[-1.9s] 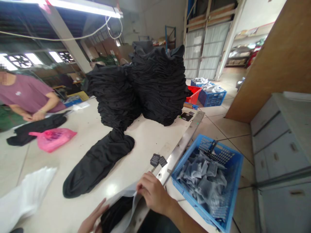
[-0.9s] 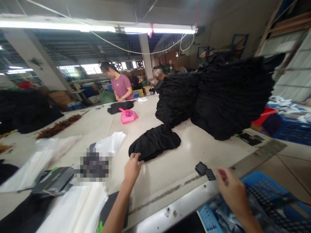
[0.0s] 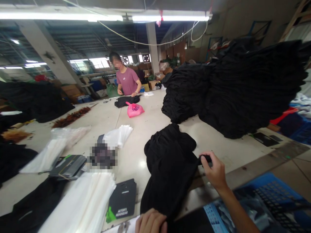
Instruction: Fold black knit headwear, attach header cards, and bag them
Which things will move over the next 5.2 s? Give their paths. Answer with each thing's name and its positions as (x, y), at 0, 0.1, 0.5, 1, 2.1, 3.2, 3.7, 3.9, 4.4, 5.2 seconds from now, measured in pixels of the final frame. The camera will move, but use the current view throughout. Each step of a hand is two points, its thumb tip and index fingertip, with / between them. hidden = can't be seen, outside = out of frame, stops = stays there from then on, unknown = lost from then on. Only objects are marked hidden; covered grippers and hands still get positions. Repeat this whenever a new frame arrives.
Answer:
black knit headwear: (170, 181) (169, 180) (168, 179) (176, 195) (182, 198) (176, 185) (176, 185) (169, 177) (167, 182) (189, 184)
black and green header card: (121, 201) (121, 201) (121, 201) (121, 201) (121, 201) (125, 200) (164, 190) (176, 187) (175, 189) (189, 187)
small black tag: hidden hidden hidden hidden hidden (208, 165) (197, 172) (181, 184) (178, 187) (190, 193)
frosted plastic bag: hidden hidden hidden hidden hidden hidden hidden hidden (79, 209) (160, 189)
right hand: (201, 155)/(200, 155) (188, 150)/(188, 149) (171, 163)/(170, 153) (195, 218)/(181, 215) (205, 225)/(194, 210) (210, 162)/(214, 162) (195, 168)/(197, 165) (179, 177)/(179, 173) (175, 183)/(179, 183) (190, 189)/(190, 179)

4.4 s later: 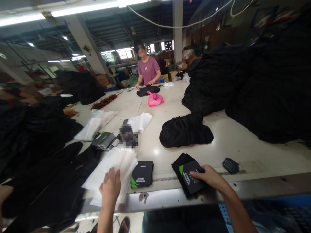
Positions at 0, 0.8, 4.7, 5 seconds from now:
black knit headwear: (185, 168) (210, 175) hidden hidden
black knit headwear: (186, 131) (186, 131) (186, 173) (188, 169)
black and green header card: (192, 177) (207, 179) hidden hidden
small black tag: (193, 176) (207, 184) hidden hidden
frosted plastic bag: (111, 172) (177, 173) hidden hidden
left hand: (117, 171)/(114, 167) (183, 191)/(188, 191) (162, 184)/(160, 177) (163, 180)/(173, 167)
right hand: (191, 172)/(195, 173) (208, 180)/(208, 173) (205, 146)/(202, 146) (182, 176)/(181, 163)

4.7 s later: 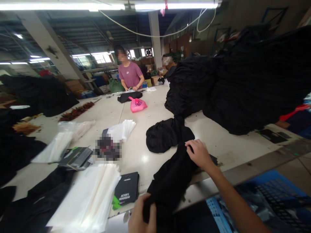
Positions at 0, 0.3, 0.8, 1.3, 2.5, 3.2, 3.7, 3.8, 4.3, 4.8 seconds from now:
black knit headwear: (173, 178) (174, 173) (181, 174) (183, 178) (181, 176) (178, 175) (185, 177) (188, 180) (189, 184) (182, 203)
black and green header card: (126, 190) (126, 190) (126, 190) (126, 190) (125, 189) (182, 176) (184, 183) (185, 186) (189, 187) (184, 206)
small black tag: hidden hidden hidden hidden (211, 159) (185, 174) (185, 182) (187, 187) (190, 190) (187, 205)
frosted plastic bag: hidden hidden hidden hidden hidden (85, 200) (83, 199) (79, 204) (159, 187) (186, 179)
left hand: (149, 196)/(147, 188) (150, 191)/(160, 174) (172, 188)/(171, 173) (169, 172)/(168, 165) (115, 207)/(121, 204) (145, 194)/(153, 185) (86, 202)/(91, 201) (85, 206)/(88, 205) (166, 201)/(173, 203) (173, 189)/(177, 176)
right hand: (188, 147)/(186, 148) (170, 182)/(167, 169) (190, 179)/(195, 172) (195, 181)/(196, 171) (214, 158)/(216, 157) (183, 172)/(187, 168) (181, 179)/(185, 174) (185, 185)/(188, 178) (190, 189)/(191, 178) (185, 199)/(181, 191)

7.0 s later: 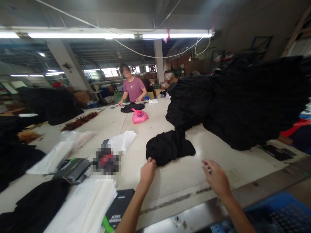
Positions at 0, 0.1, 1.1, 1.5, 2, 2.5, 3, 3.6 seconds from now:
black knit headwear: (169, 147) (169, 145) (178, 211) (183, 202) (190, 194) (188, 212) (177, 198) (176, 201)
left hand: (155, 165)/(157, 165) (152, 157)/(155, 159) unknown
right hand: (208, 167)/(205, 162) (193, 157)/(189, 154) (190, 165)/(190, 163) outside/(175, 216) (202, 202)/(206, 198) (205, 226)/(199, 211) (215, 176)/(215, 172) (213, 179)/(216, 177)

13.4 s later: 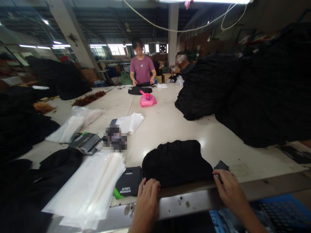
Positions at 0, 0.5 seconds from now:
black knit headwear: (177, 164) (181, 171)
left hand: (154, 190)/(161, 187) (154, 164)/(159, 158)
right hand: (215, 176)/(212, 175) (201, 154)/(198, 152)

